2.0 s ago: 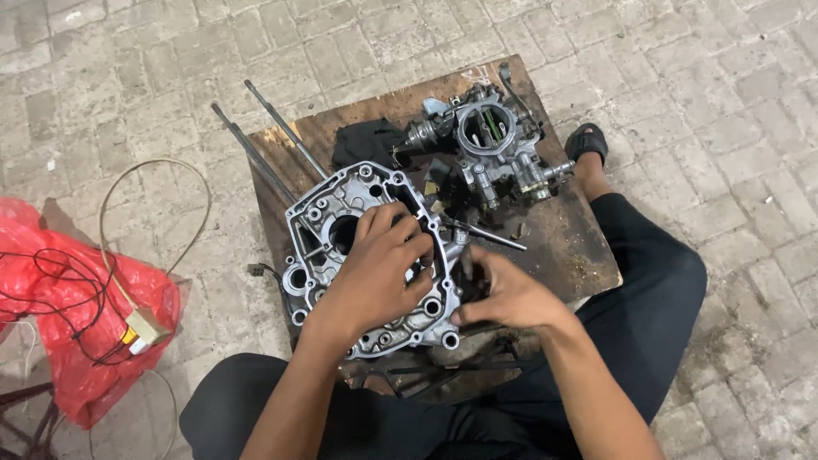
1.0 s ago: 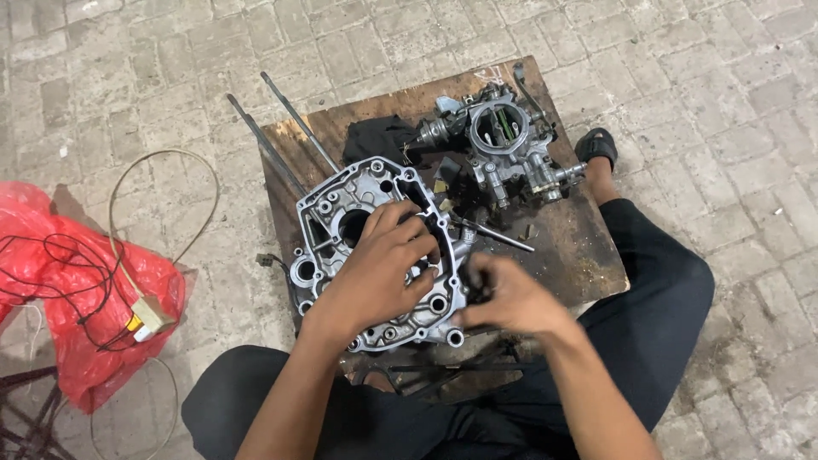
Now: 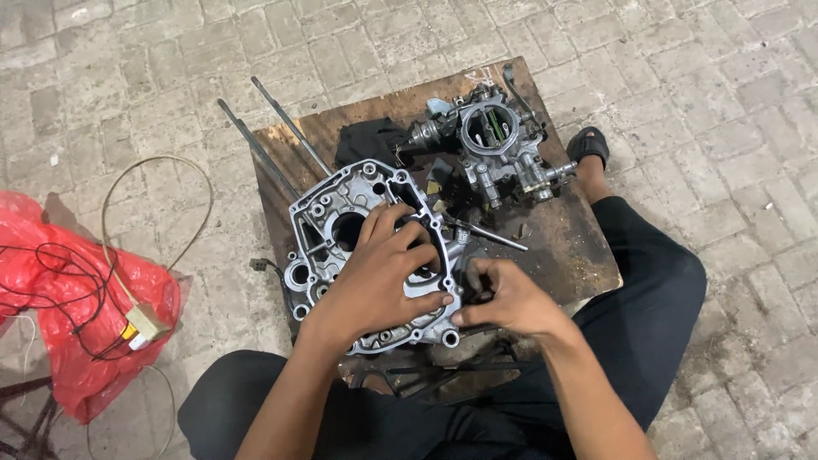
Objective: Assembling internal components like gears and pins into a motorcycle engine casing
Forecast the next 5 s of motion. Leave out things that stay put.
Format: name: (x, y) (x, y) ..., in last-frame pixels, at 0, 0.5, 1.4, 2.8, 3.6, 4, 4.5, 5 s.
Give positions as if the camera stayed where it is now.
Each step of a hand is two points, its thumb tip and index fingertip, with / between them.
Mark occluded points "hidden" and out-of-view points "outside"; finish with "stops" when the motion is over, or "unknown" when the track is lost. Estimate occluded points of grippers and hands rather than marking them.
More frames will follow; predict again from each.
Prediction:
left hand: (444, 298)/(429, 274) (445, 301)/(429, 276) (443, 300)/(428, 276) (442, 300)/(425, 277) (443, 301)/(427, 278) (443, 302)/(426, 277) (445, 304)/(431, 277) outside
right hand: (452, 320)/(474, 295) (450, 325)/(474, 310) (469, 304)/(470, 305) (474, 306)/(468, 306) (469, 291)/(466, 283) (470, 293)/(460, 283) (471, 293)/(468, 283) (466, 292)/(478, 297)

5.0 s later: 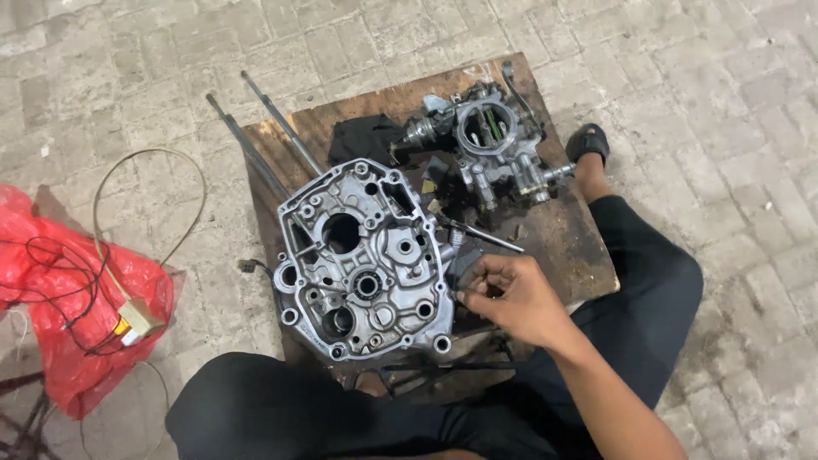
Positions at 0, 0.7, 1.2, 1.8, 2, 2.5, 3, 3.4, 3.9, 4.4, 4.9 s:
left hand: outside (587, 442)/(547, 437) (397, 227)/(383, 262) (433, 273)/(430, 267) (434, 272)/(431, 266) (437, 274)/(433, 266) (438, 273)/(432, 267) (434, 269)/(431, 263) (433, 270)/(431, 263) (433, 270)/(430, 264) (433, 262)/(428, 254)
right hand: (460, 294)/(471, 299) (456, 290)/(465, 292) (462, 299)/(459, 290) (466, 301)/(465, 294) (462, 305)/(464, 297) (465, 296)/(463, 293) (462, 292)/(460, 295) (464, 283)/(457, 288) (460, 283)/(453, 286) (460, 296)/(453, 298) (449, 325)/(445, 311)

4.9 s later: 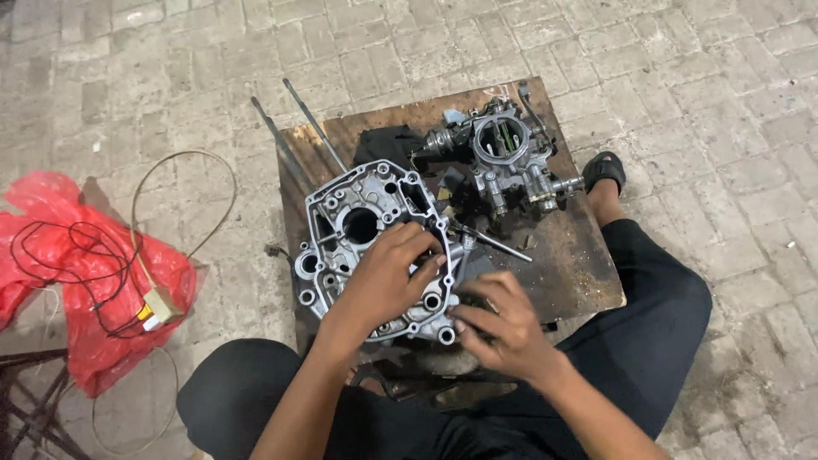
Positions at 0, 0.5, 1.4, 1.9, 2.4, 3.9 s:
left hand: (443, 261)/(439, 255) (427, 283)/(431, 275) (425, 296)/(423, 284) stops
right hand: (455, 321)/(452, 308) (481, 338)/(455, 311) (470, 329)/(451, 313) (472, 318)/(454, 305) (475, 314)/(454, 303) (470, 317)/(455, 304)

